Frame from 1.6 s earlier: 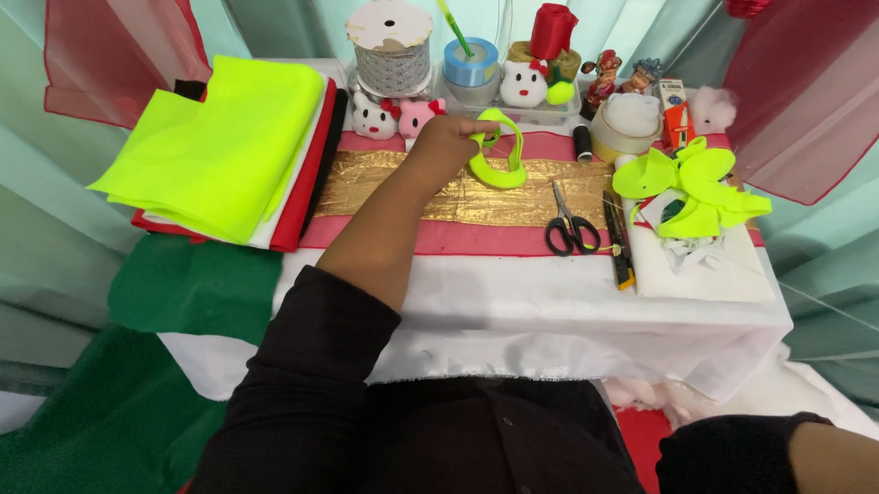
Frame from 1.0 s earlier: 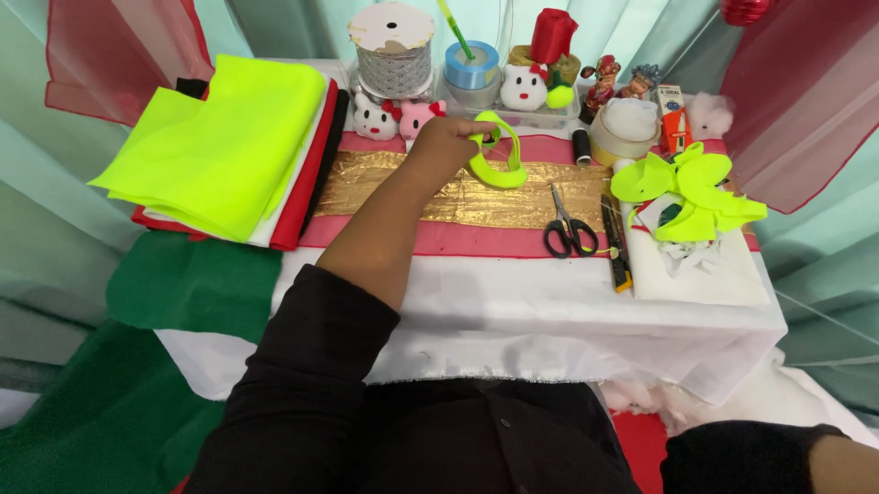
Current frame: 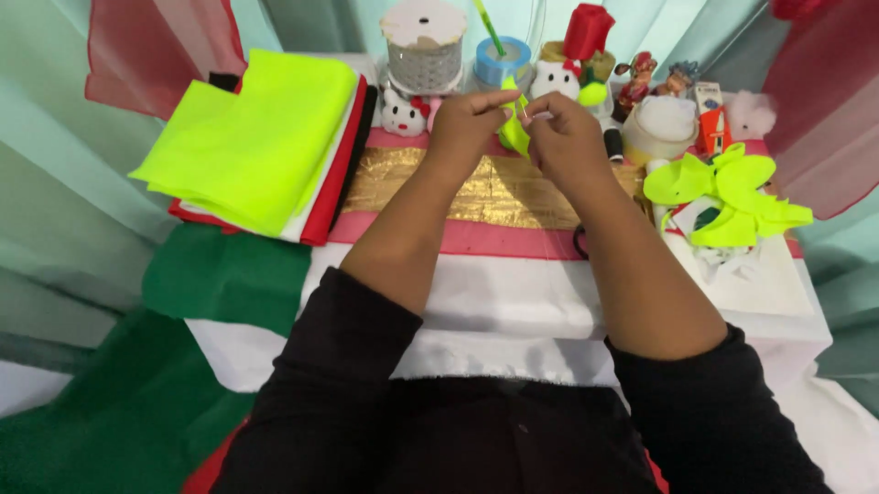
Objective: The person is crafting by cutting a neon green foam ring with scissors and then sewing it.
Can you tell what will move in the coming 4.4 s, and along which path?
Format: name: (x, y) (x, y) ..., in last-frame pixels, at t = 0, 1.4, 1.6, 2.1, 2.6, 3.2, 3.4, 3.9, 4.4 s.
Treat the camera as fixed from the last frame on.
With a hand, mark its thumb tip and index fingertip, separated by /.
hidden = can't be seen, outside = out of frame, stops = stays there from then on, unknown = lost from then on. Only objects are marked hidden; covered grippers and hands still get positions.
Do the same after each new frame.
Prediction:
left hand: (508, 110)/(517, 89) (514, 119)/(524, 99) (514, 118)/(525, 97) (513, 117)/(522, 95) (514, 119)/(524, 98) (517, 118)/(525, 98) (517, 117)/(526, 98) (514, 119)/(529, 100) (512, 124)/(533, 99)
right hand: (530, 119)/(528, 126) (525, 137)/(523, 141) (525, 136)/(524, 140) (526, 135)/(523, 140) (523, 134)/(524, 142) (527, 135)/(524, 140) (526, 135)/(525, 139) (523, 131)/(527, 136) (528, 119)/(529, 128)

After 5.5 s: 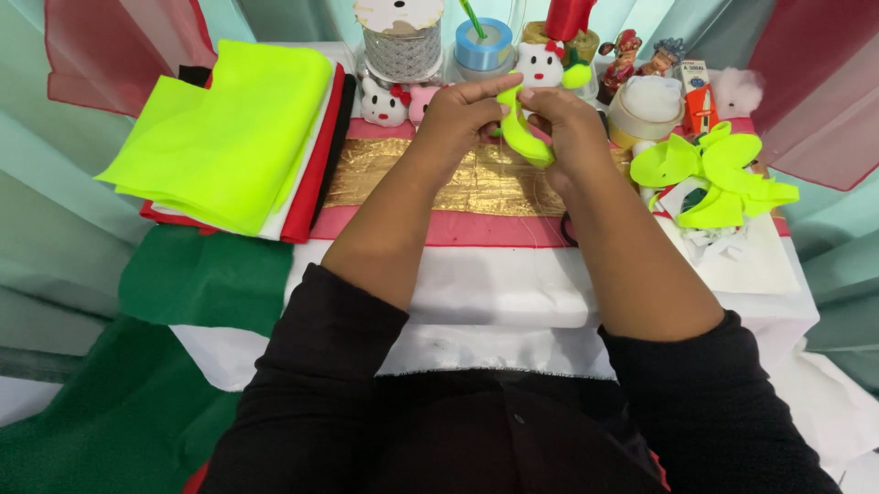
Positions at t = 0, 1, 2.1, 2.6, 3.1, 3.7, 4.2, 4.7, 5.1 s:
neon green foam ring: (518, 130) (499, 133) (492, 130) (493, 131) (498, 122) (504, 129) (507, 130) (511, 128) (511, 136)
left hand: (504, 110)/(518, 77) (484, 104)/(515, 81) (471, 107)/(500, 81) (470, 106)/(499, 82) (493, 90)/(503, 68) (507, 96)/(517, 79) (510, 96)/(520, 79) (503, 112)/(523, 81) (504, 113)/(524, 85)
right hand: (525, 92)/(527, 94) (782, 39)/(792, 37) unknown

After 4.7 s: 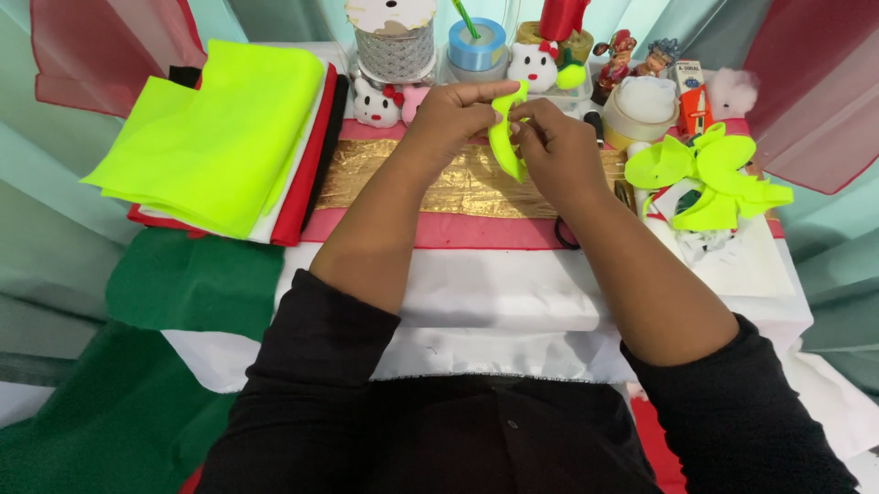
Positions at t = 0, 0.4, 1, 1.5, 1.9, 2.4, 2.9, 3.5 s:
neon green foam ring: (504, 132) (505, 139) (505, 136) (507, 139) (509, 138) (511, 144) stops
left hand: (496, 115)/(517, 84) (497, 117)/(517, 88) (497, 121)/(507, 93) (495, 117)/(504, 92) (499, 115)/(506, 91) (511, 125)/(515, 100) (513, 129)/(523, 103) (508, 120)/(515, 95)
right hand: (523, 128)/(513, 118) (521, 128)/(513, 120) (522, 126)/(513, 119) (520, 134)/(515, 119) (522, 129)/(521, 115) (519, 127)/(520, 127) (527, 125)/(528, 129) (519, 120)/(516, 116)

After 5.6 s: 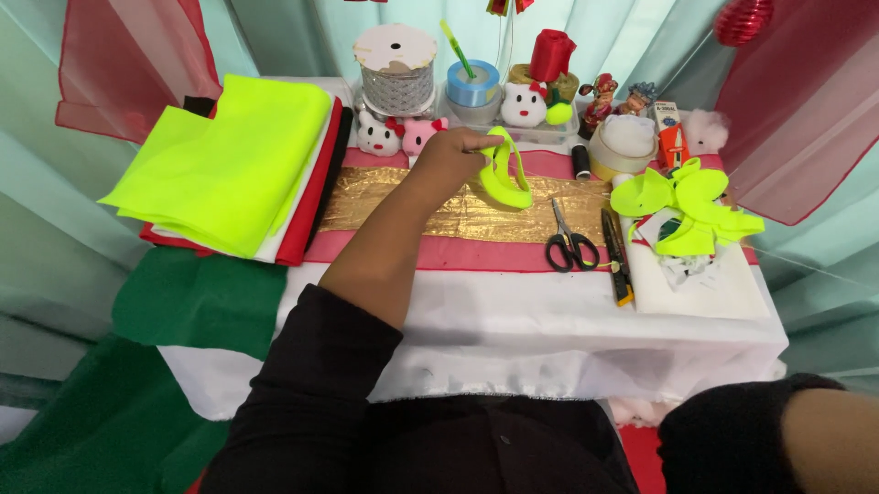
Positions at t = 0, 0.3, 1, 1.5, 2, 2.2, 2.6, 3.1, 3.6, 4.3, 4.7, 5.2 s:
neon green foam ring: (503, 170) (501, 163) (489, 138) (490, 139) (489, 139) (489, 139) (493, 137) (498, 138) stops
left hand: (482, 160)/(501, 138) (481, 146)/(496, 128) (481, 135)/(495, 113) (481, 136)/(495, 113) (483, 138)/(496, 116) (483, 139)/(497, 116) (485, 141)/(499, 118) (484, 145)/(507, 128) (488, 147)/(502, 126) (491, 149)/(512, 136) (491, 151)/(517, 143) (491, 156)/(518, 149)

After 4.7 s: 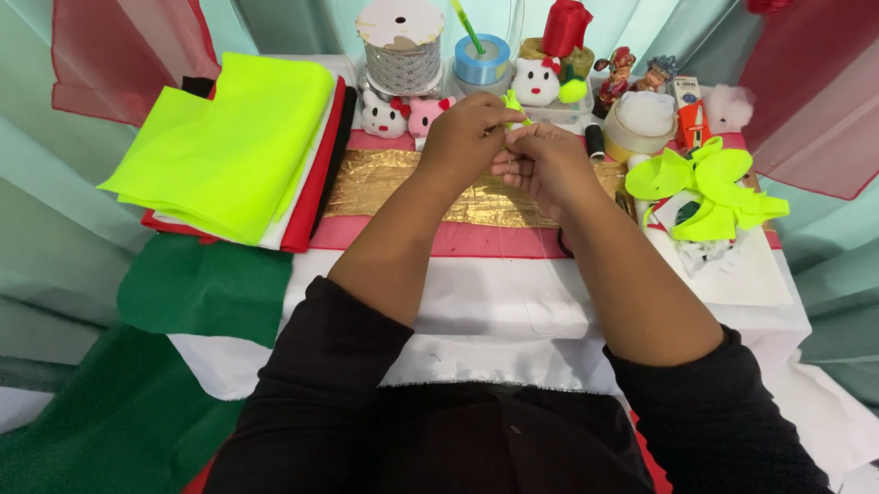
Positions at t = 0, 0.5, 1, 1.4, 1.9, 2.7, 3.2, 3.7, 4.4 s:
neon green foam ring: (515, 114) (514, 116) (502, 136) (504, 133) (505, 135) (505, 152) (519, 150) (511, 147) (504, 153)
sewing needle with white thread: hidden hidden hidden hidden hidden hidden (536, 114) (529, 110) (584, 96)
left hand: (500, 130)/(528, 121) (500, 135)/(528, 127) (490, 118)/(506, 89) (490, 122)/(513, 93) (496, 123)/(509, 95) (493, 118)/(513, 94) (502, 122)/(519, 95) (502, 118)/(515, 90) (495, 128)/(523, 105)
right hand: (507, 139)/(508, 141) (509, 139)/(512, 141) (497, 132)/(515, 122) (494, 129)/(521, 121) (492, 126)/(520, 114) (517, 124)/(514, 127) (550, 109)/(545, 113) (533, 107)/(539, 115) (623, 88)/(619, 87)

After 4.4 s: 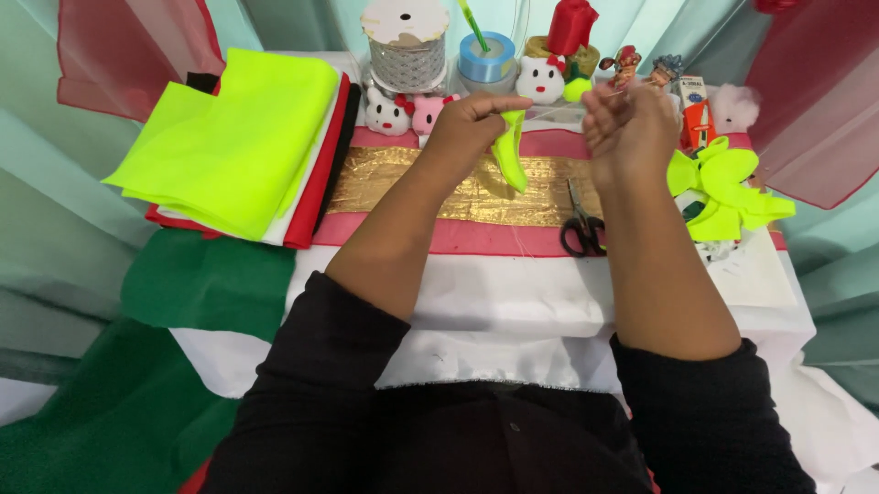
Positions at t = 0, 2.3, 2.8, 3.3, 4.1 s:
neon green foam ring: (510, 151) (491, 142) (508, 142) (518, 138) (521, 142)
sewing needle with white thread: (591, 95) hidden hidden (529, 129) (529, 131)
left hand: (500, 126)/(529, 104) (476, 116)/(501, 89) (492, 110)/(511, 85) (507, 109)/(522, 84) (512, 117)/(528, 87)

